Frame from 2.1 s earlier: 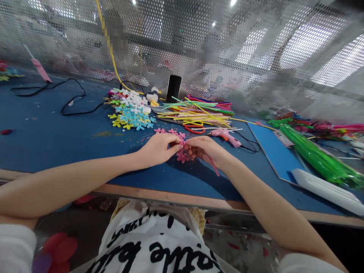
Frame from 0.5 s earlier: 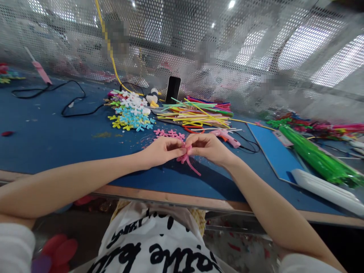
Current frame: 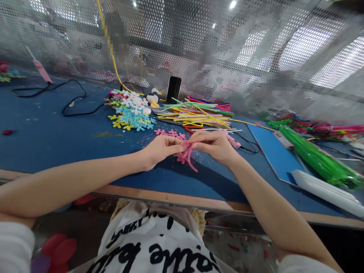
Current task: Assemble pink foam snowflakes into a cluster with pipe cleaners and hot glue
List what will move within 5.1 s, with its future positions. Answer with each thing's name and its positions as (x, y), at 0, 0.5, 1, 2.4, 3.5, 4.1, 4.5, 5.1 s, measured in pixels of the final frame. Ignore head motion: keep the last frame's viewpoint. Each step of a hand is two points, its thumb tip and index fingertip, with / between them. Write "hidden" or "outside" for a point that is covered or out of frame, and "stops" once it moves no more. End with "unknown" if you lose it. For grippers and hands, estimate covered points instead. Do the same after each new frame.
pink pipe cleaner flower: (187, 148) (186, 149) (185, 147) (183, 153) (185, 149) (184, 138) (182, 141) (184, 142)
left hand: (190, 149)/(184, 154) (190, 154)/(184, 158) (187, 151)/(184, 152) (186, 155)/(179, 157) (183, 151)/(183, 153) (184, 137)/(182, 135) (182, 139)/(178, 140) (182, 146)/(181, 146)
right hand: (191, 147)/(186, 144) (192, 154)/(188, 148) (189, 148)/(187, 148) (191, 154)/(190, 158) (185, 143)/(193, 158) (184, 140)/(184, 141) (184, 141)/(183, 141) (185, 143)/(186, 148)

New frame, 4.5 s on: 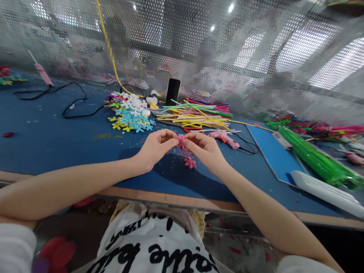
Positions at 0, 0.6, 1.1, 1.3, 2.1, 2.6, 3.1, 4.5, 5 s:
pink pipe cleaner flower: (181, 142) (182, 143) (182, 142) (182, 142) (181, 142) (186, 150) (183, 144) (185, 145) (183, 148)
left hand: (181, 140)/(177, 141) (181, 147)/(179, 147) (182, 143)/(180, 146) (181, 144)/(179, 149) (183, 142)/(180, 148) (186, 154)/(183, 158) (183, 140)/(179, 149) (187, 144)/(182, 150) (185, 148)/(181, 154)
right hand: (183, 142)/(181, 142) (183, 144)/(185, 149) (184, 141)/(182, 145) (183, 142)/(181, 145) (183, 142)/(187, 149) (189, 145)/(194, 154) (188, 144)/(190, 150) (188, 145)/(187, 145) (185, 147)/(185, 144)

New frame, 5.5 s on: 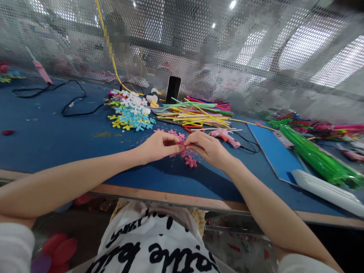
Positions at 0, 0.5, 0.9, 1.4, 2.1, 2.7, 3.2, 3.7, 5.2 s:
left hand: (188, 150)/(182, 153) (184, 151)/(180, 155) (178, 145)/(176, 148) (183, 141)/(177, 147) (183, 153)/(178, 157) (180, 153)/(181, 155) (181, 148)/(179, 153) (184, 145)/(180, 149) (187, 146)/(181, 146)
right hand: (188, 146)/(184, 147) (188, 147)/(185, 149) (185, 146)/(182, 147) (191, 142)/(184, 138) (188, 152)/(194, 160) (185, 150)/(192, 158) (187, 144)/(193, 156) (186, 138)/(188, 146) (184, 144)/(184, 143)

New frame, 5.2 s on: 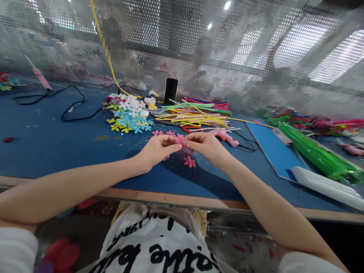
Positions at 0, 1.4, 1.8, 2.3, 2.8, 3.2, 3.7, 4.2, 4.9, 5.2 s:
pink pipe cleaner flower: (181, 142) (182, 143) (182, 146) (180, 148) (181, 150) (180, 149) (181, 147) (181, 153) (183, 151) (183, 149)
left hand: (184, 146)/(179, 147) (180, 142)/(178, 147) (182, 145)/(179, 150) (181, 147)/(179, 149) (179, 153)/(177, 154) (176, 151)/(175, 152) (180, 148)/(176, 152) (182, 153)/(177, 157) (180, 153)/(179, 155) (182, 151)/(181, 150)
right hand: (182, 144)/(182, 144) (190, 146)/(185, 145) (184, 150)/(185, 146) (186, 148)/(180, 147) (187, 152)/(180, 153) (184, 150)/(181, 152) (188, 145)/(182, 141) (188, 152)/(186, 155) (182, 149)/(188, 157) (186, 147)/(195, 155)

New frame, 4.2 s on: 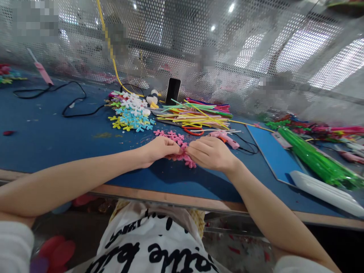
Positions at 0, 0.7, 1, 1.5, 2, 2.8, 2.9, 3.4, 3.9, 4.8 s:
pink pipe cleaner flower: (183, 153) (184, 151) (184, 150) (184, 148) (183, 152) (182, 144) (182, 143) (182, 140) stops
left hand: (183, 153)/(178, 157) (181, 153)/(180, 155) (183, 151)/(183, 150) (183, 148)/(183, 150) (185, 154)/(180, 157) (186, 147)/(181, 150) (186, 146)/(181, 149) (179, 133)/(177, 140) (182, 136)/(180, 136) (183, 144)/(181, 147)
right hand: (189, 153)/(187, 155) (184, 149)/(189, 157) (187, 148)/(196, 155) (186, 143)/(195, 151) (185, 150)/(184, 153) (185, 142)/(186, 149) (184, 142)/(187, 150) (186, 138)/(187, 144) (185, 139)/(185, 143) (183, 140)/(181, 141)

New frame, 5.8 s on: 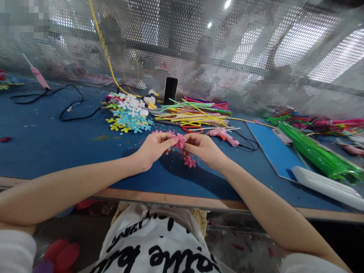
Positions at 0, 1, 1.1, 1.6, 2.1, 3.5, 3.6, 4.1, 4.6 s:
pink pipe cleaner flower: (180, 142) (179, 141) (179, 141) (178, 144) (183, 150) (177, 141) (177, 142) (181, 143) (177, 141)
left hand: (182, 140)/(177, 144) (178, 141)/(177, 145) (178, 141)/(176, 145) (179, 149)/(175, 153) (179, 153)/(178, 155) (178, 146)/(179, 148) (177, 146)/(178, 149) (181, 149)/(183, 150) (181, 146)/(174, 151)
right hand: (179, 145)/(181, 145) (183, 143)/(180, 143) (183, 142)/(180, 144) (181, 144)/(180, 147) (183, 150)/(183, 154) (181, 143)/(179, 142) (181, 144)/(179, 144) (188, 133)/(184, 140) (180, 143)/(179, 143)

